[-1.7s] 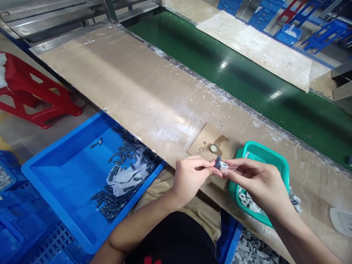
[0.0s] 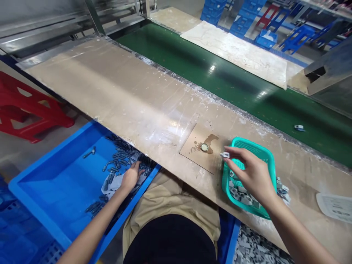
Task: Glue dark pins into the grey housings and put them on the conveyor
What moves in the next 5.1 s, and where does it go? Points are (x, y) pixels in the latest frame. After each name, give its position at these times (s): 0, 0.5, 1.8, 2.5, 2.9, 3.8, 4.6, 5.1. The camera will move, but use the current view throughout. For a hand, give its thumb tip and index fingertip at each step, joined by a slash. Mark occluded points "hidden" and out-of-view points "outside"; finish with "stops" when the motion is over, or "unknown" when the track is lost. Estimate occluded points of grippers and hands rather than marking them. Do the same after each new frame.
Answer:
grey housing: (225, 155) (201, 147) (187, 168) (184, 162) (269, 111) (298, 125) stops
dark pin: hidden hidden (178, 165) (184, 159) (271, 106) (296, 123) stops
grey housing: hidden hidden hidden hidden hidden (255, 157) (202, 142) (206, 141)
dark pin: hidden hidden hidden hidden hidden hidden (141, 180) (181, 161)
left hand: (142, 169)/(141, 165) (143, 167)/(141, 167) (201, 166)/(192, 162) (195, 161)/(197, 153) (129, 154)/(127, 149) (143, 169)/(140, 159) (140, 176)/(141, 171) (178, 161)/(178, 154)
right hand: (227, 159)/(225, 151) (207, 148)/(204, 147) (203, 174)/(205, 166) (198, 168)/(201, 162) (265, 111)/(272, 112) (247, 164)/(240, 159) (208, 149)/(207, 147) (211, 149)/(212, 148)

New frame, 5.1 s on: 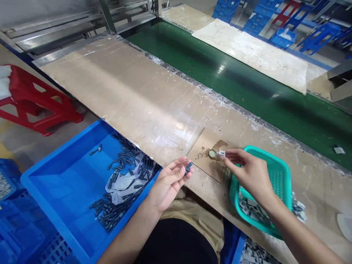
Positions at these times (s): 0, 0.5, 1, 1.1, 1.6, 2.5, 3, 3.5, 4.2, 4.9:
grey housing: (222, 154) (212, 154) (212, 168) (210, 169) (208, 168) (277, 128) outside stops
dark pin: (188, 168) (186, 172) (206, 167) (207, 167) (209, 165) (270, 126) hidden hidden hidden hidden
grey housing: hidden hidden hidden hidden hidden hidden hidden (263, 186) (223, 156) (210, 157)
dark pin: hidden hidden hidden hidden hidden hidden hidden hidden (147, 178) (162, 189)
left hand: (185, 168)/(186, 161) (188, 173)/(188, 169) (210, 169)/(207, 162) (213, 169)/(209, 161) (203, 167)/(211, 164) (154, 154)/(155, 150) (150, 175)/(153, 170) unknown
right hand: (221, 157)/(222, 155) (216, 156)/(215, 154) (219, 172)/(220, 167) (218, 174)/(219, 169) (214, 175)/(214, 171) (271, 130)/(273, 131) (292, 152)/(288, 154) (247, 185)/(243, 180) (222, 155)/(219, 151) (215, 156)/(216, 154)

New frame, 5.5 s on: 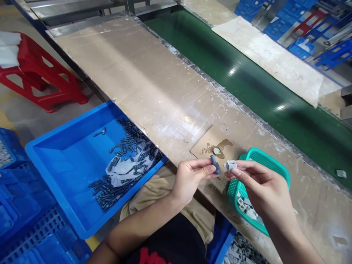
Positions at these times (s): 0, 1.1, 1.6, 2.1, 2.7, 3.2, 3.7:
grey housing: (231, 166) (302, 128) (326, 144) stops
dark pin: (216, 164) (297, 129) (328, 148) stops
grey housing: hidden hidden hidden (262, 187) (240, 151) (217, 146) (220, 147)
dark pin: hidden hidden hidden hidden (144, 165) (161, 179) (181, 173)
left hand: (219, 167)/(216, 161) (138, 160)/(139, 153) (141, 173)/(143, 168) (139, 172)/(140, 171) (149, 170)/(147, 164) (163, 181)/(166, 178) (183, 171)/(184, 168)
right hand: (233, 171)/(231, 165) (301, 126)/(299, 129) (244, 193)/(236, 185) (246, 189)/(242, 185) (231, 155)/(230, 147) (221, 152)/(218, 150) (224, 154)/(224, 147)

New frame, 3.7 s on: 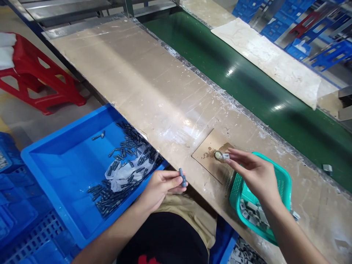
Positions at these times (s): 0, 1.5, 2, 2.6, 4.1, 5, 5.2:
grey housing: (225, 157) outside outside outside outside hidden hidden
dark pin: (183, 177) (310, 133) hidden hidden hidden hidden hidden
grey housing: hidden hidden hidden (251, 188) (221, 154) (231, 173) (227, 176)
dark pin: hidden hidden hidden hidden (164, 173) (218, 171) (220, 173)
left hand: (186, 179)/(187, 175) (146, 160)/(147, 151) (150, 179)/(150, 175) (147, 166)/(142, 164) (162, 176)/(160, 164) (223, 175)/(217, 169) (229, 177)/(220, 174)
right hand: (227, 160)/(227, 152) (312, 146)/(298, 144) (249, 203)/(238, 191) (247, 192)/(246, 192) (224, 155)/(222, 147) (231, 178)/(235, 165) (228, 182)/(231, 168)

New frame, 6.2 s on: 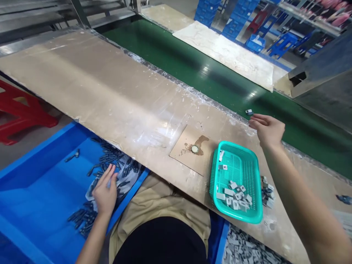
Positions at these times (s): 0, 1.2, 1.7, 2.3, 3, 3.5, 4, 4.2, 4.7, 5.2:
grey housing: hidden (233, 171) (211, 155) (190, 150) (196, 165) (191, 163) (281, 136) stops
dark pin: hidden hidden (121, 176) (120, 181) (191, 163) (194, 161) (277, 135) stops
left hand: (118, 174)/(116, 166) (130, 173)/(125, 172) (130, 176)/(127, 173) (123, 184)/(124, 177) (194, 170)/(187, 158) (194, 165)/(193, 157) (106, 168)/(100, 161) (124, 180)/(125, 171) (132, 179)/(132, 178) (124, 173)/(123, 171)
right hand: (250, 119)/(247, 121) (234, 174)/(228, 168) (212, 159)/(215, 156) (197, 152)/(194, 149) (200, 169)/(200, 163) (195, 169)/(194, 164) (269, 116)/(270, 125) (262, 130)/(259, 128) (232, 163)/(230, 160) (225, 161)/(225, 152)

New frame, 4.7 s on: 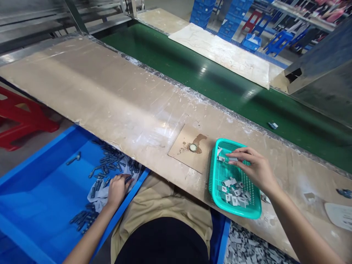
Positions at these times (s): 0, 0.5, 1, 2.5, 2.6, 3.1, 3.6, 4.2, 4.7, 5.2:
grey housing: hidden (220, 154) (197, 146) (185, 162) (184, 164) (176, 163) (255, 116) stops
dark pin: hidden hidden (126, 182) (179, 164) (182, 164) (183, 161) (253, 113) stops
grey housing: hidden hidden hidden hidden hidden hidden (222, 159) (222, 160) (208, 147) (196, 149)
left hand: (133, 180)/(133, 179) (124, 173)/(124, 172) (137, 184)/(137, 179) (184, 167)/(183, 162) (187, 168)/(186, 162) (186, 164)/(189, 164) (109, 173)/(109, 170) (126, 184)/(128, 182) (121, 177)/(124, 176) (127, 180)/(131, 178)
right hand: (229, 160)/(227, 157) (222, 157)/(222, 149) (203, 146)/(199, 143) (194, 165)/(195, 160) (192, 169)/(193, 163) (185, 168)/(186, 166) (261, 112)/(266, 116) (221, 162)/(219, 159) (205, 149)/(205, 143) (195, 148)/(193, 144)

